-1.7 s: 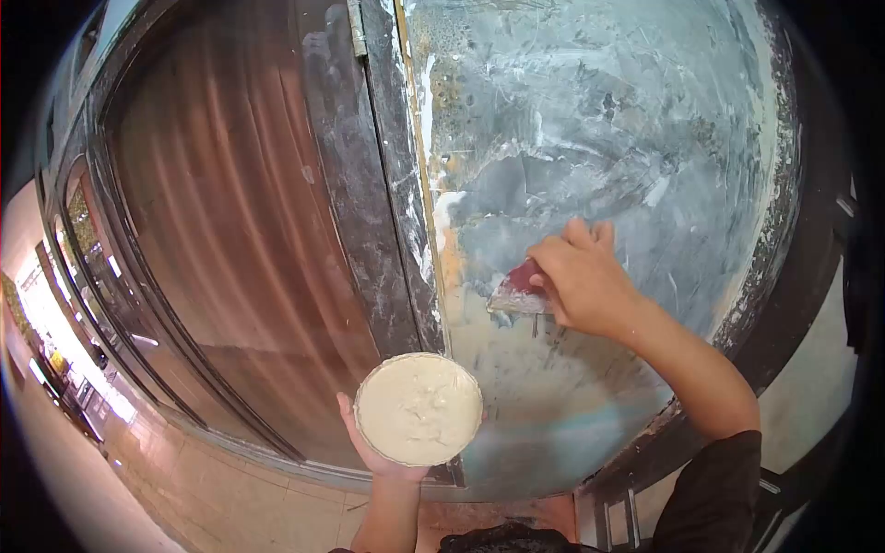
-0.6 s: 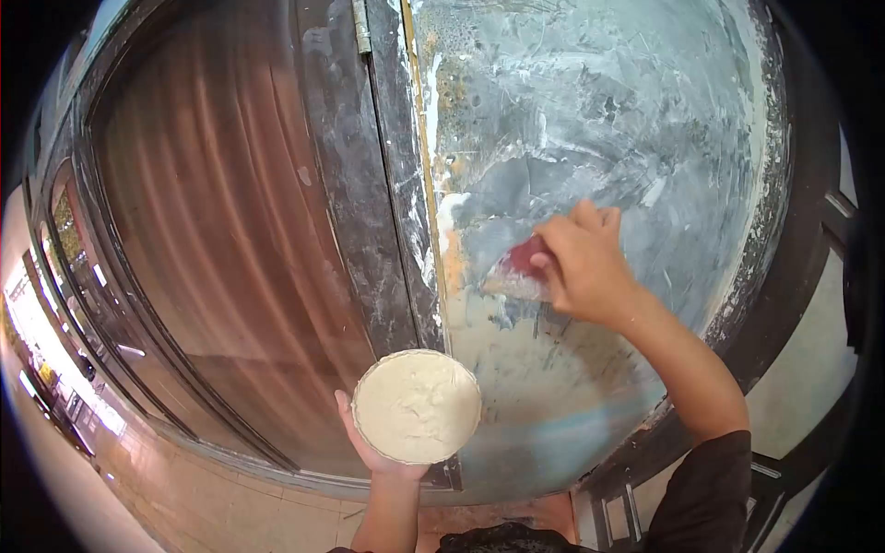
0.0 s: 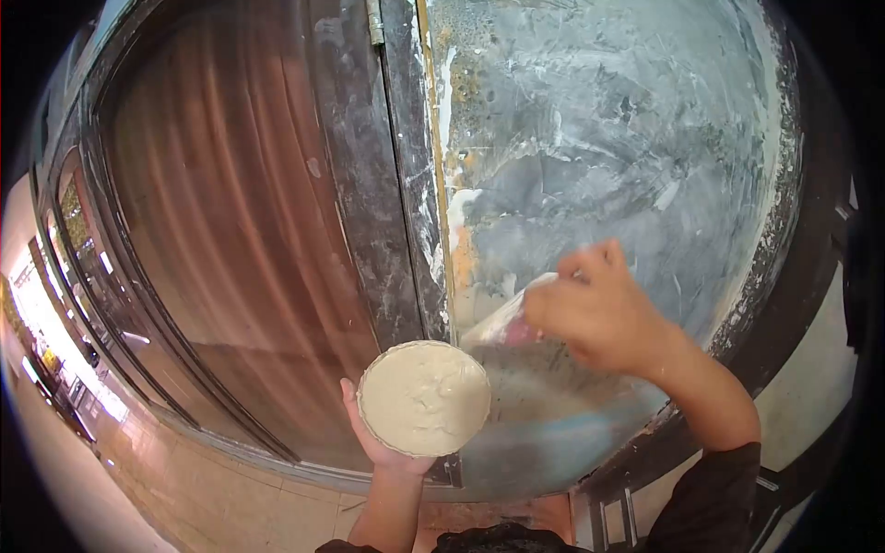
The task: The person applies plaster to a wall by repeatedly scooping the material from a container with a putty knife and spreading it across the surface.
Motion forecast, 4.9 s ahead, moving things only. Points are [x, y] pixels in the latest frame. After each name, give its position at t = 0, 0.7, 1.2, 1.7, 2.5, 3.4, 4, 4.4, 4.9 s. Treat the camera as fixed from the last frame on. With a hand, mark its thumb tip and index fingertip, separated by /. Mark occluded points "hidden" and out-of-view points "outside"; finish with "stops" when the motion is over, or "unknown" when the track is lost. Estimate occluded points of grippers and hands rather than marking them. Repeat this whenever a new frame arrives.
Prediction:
round container of plaster: [425, 398] [439, 402] [446, 400] [452, 400] [428, 408] [429, 408] [420, 411] [418, 416] [419, 418]
putty knife with red handle: [512, 321] [494, 355] [498, 367] [511, 354] [537, 295] [544, 288] [532, 300] [537, 302] [558, 284]
left hand: [342, 385]/[403, 351] [357, 383]/[423, 350] [366, 381]/[433, 351] [368, 382]/[434, 352] [347, 395]/[407, 364] [348, 393]/[407, 363] [340, 397]/[398, 366] [338, 402]/[395, 370] [342, 404]/[402, 373]
right hand: [553, 314]/[539, 306] [511, 407]/[492, 404] [513, 415]/[502, 408] [543, 375]/[525, 361] [544, 291]/[555, 270] [549, 279]/[563, 261] [534, 295]/[547, 279] [543, 299]/[556, 283] [563, 282]/[577, 263]

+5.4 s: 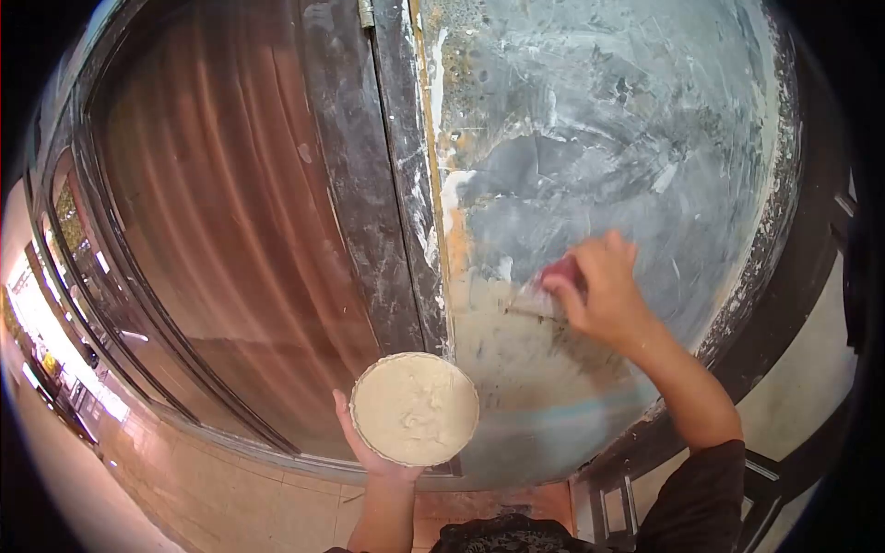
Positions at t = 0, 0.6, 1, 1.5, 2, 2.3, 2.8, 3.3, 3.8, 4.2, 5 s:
round container of plaster: [415, 409] [403, 408] [390, 410] [372, 421] [447, 437] [503, 460] [532, 480] [528, 487] [532, 486] [541, 488] [552, 489]
putty knife with red handle: [543, 289] [526, 280] [523, 282] [526, 281] [520, 401] [593, 397] [600, 428] [588, 456] [594, 457] [594, 460] [601, 456]
left hand: [334, 397]/[389, 363] [321, 396]/[378, 363] [313, 395]/[371, 365] [297, 403]/[354, 376] [371, 412]/[433, 389] [432, 443]/[499, 415] [475, 479]/[520, 448] [472, 490]/[518, 457] [474, 487]/[520, 458] [486, 484]/[530, 457] [497, 485]/[541, 458]
right hand: [553, 280]/[568, 262] [536, 276]/[549, 264] [525, 286]/[539, 275] [530, 280]/[547, 269] [505, 381]/[520, 374] [578, 384]/[587, 372] [610, 424]/[606, 416] [601, 465]/[589, 464] [600, 474]/[585, 477] [600, 479]/[586, 481] [607, 473]/[594, 476]

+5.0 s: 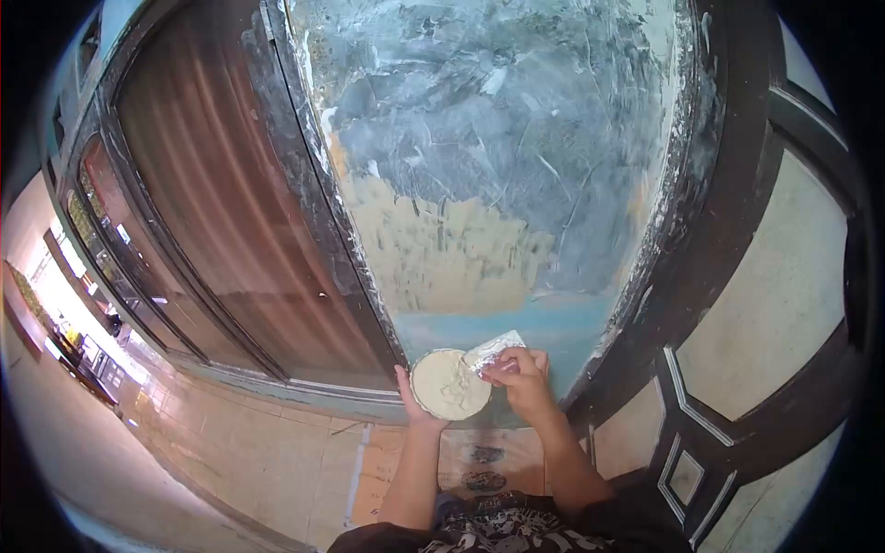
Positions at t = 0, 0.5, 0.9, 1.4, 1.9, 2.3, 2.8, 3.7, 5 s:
round container of plaster: [451, 384] [441, 377] [412, 358] [365, 341] [359, 342] [364, 338] [364, 341] [363, 346] [362, 350]
putty knife with red handle: [496, 355] [500, 341] [474, 284] [425, 186] [417, 191] [418, 191] [421, 177] [423, 174] [422, 205]
left hand: [394, 366]/[442, 351] [383, 370]/[430, 346] [356, 359]/[393, 330] [311, 350]/[342, 319] [308, 347]/[342, 317] [311, 341]/[346, 314] unknown
right hand: [506, 378]/[488, 374] [509, 352]/[505, 342] [482, 275]/[485, 272] [430, 177]/[436, 161] [424, 182]/[430, 167] [424, 183]/[431, 168] [426, 170]/[433, 157] [429, 164]/[441, 151] [425, 198]/[434, 183]

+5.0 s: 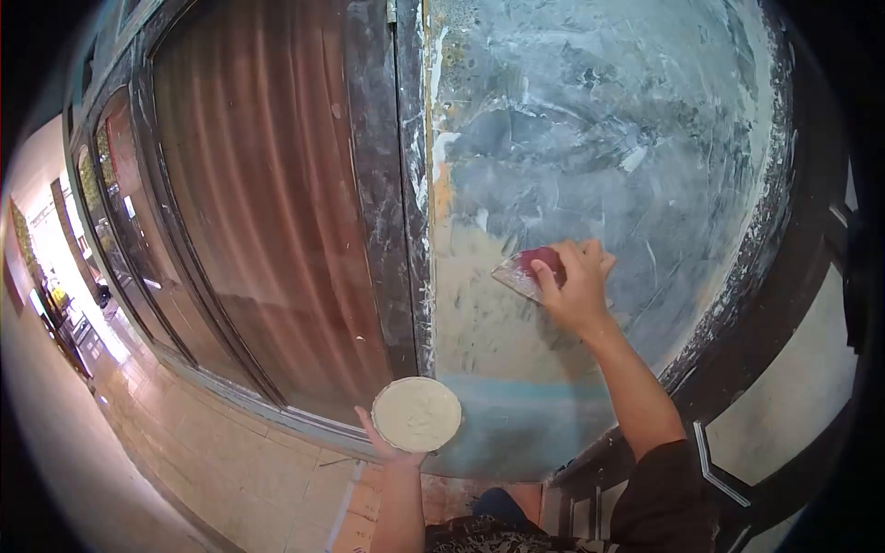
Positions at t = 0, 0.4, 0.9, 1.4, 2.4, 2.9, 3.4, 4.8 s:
round container of plaster: [416, 415] [419, 416] [421, 403] [423, 388] [429, 366] [435, 369] [423, 379] [418, 381]
putty knife with red handle: [530, 272] [524, 271] [523, 254] [492, 316] [488, 330] [514, 295] [549, 259] [544, 242]
right hand: [536, 266]/[547, 251] [530, 265]/[541, 250] [528, 250]/[538, 236] [517, 331]/[500, 330] [509, 369]/[487, 368] [545, 308]/[530, 295] [550, 252]/[564, 234] [547, 237]/[561, 224]

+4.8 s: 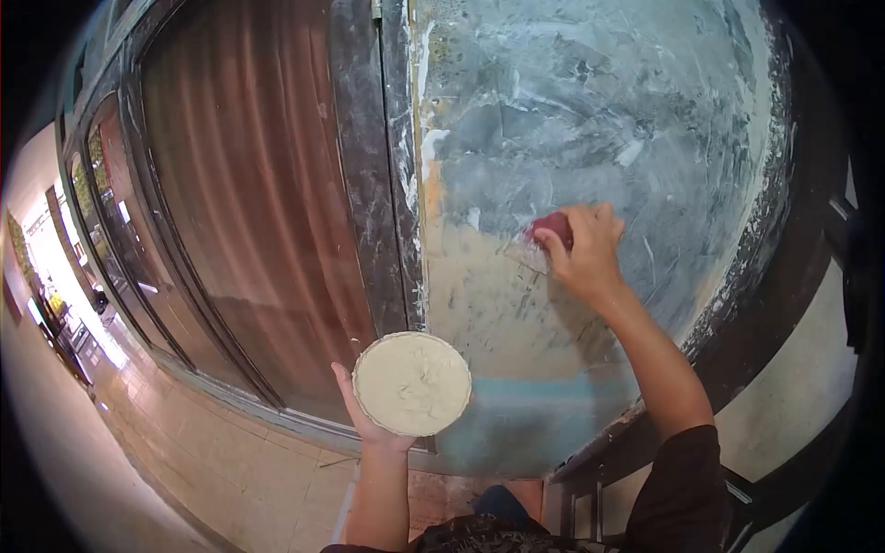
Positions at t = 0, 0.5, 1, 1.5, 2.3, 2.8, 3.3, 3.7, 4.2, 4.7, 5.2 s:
round container of plaster: [412, 384] [417, 384] [427, 381] [437, 384] [453, 379] [455, 377] [456, 371] [460, 364] [459, 365] [449, 367] [443, 367]
putty knife with red handle: [538, 241] [555, 223] [503, 326] [492, 338] [516, 328] [514, 334] [511, 327] [495, 344] [557, 250] [555, 246] [550, 234]
left hand: [335, 368]/[393, 338] [336, 364]/[398, 335] [338, 362]/[410, 329] [351, 359]/[423, 332] [371, 355]/[441, 331] [374, 352]/[444, 329] [378, 344]/[449, 322] [381, 340]/[451, 317] [382, 342]/[447, 319] [376, 346]/[440, 324] unknown
right hand: [541, 235]/[556, 221] [558, 216]/[573, 205] [514, 367]/[496, 363] [507, 381]/[488, 373] [530, 366]/[513, 356] [521, 363]/[511, 355] [523, 353]/[510, 345] [516, 361]/[502, 353] [574, 252]/[570, 235] [569, 236]/[568, 222] [565, 220]/[563, 203]

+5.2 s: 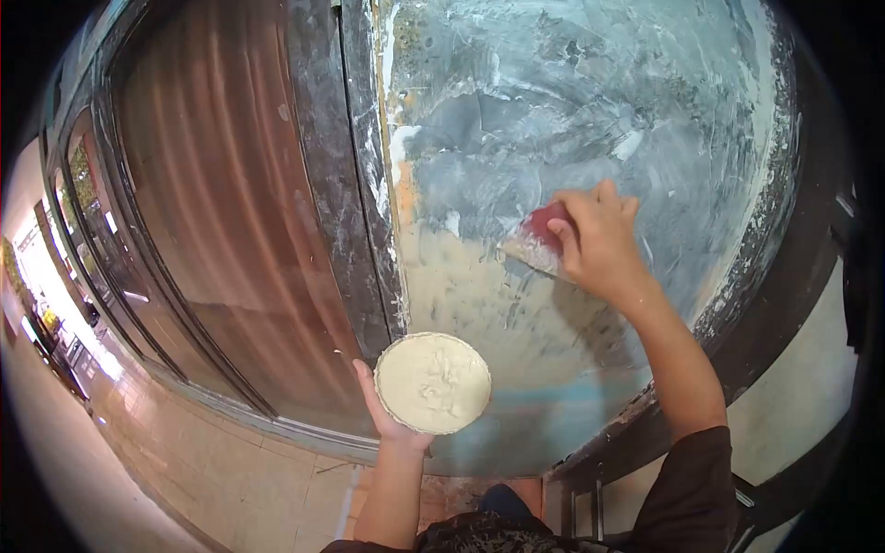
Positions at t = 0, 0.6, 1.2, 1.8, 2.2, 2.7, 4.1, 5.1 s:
round container of plaster: [427, 385] [420, 385] [415, 388] [419, 393] [422, 397] [426, 403] [417, 404] [441, 391]
putty knife with red handle: [539, 239] [531, 235] [522, 237] [517, 259] [548, 240] [544, 267] [495, 382] [508, 354]
right hand: [555, 223]/[553, 204] [545, 227]/[549, 212] [535, 231]/[538, 216] [533, 250]/[535, 237] [564, 227]/[570, 212] [567, 262]/[569, 245] [519, 426]/[494, 433] [539, 372]/[529, 363]

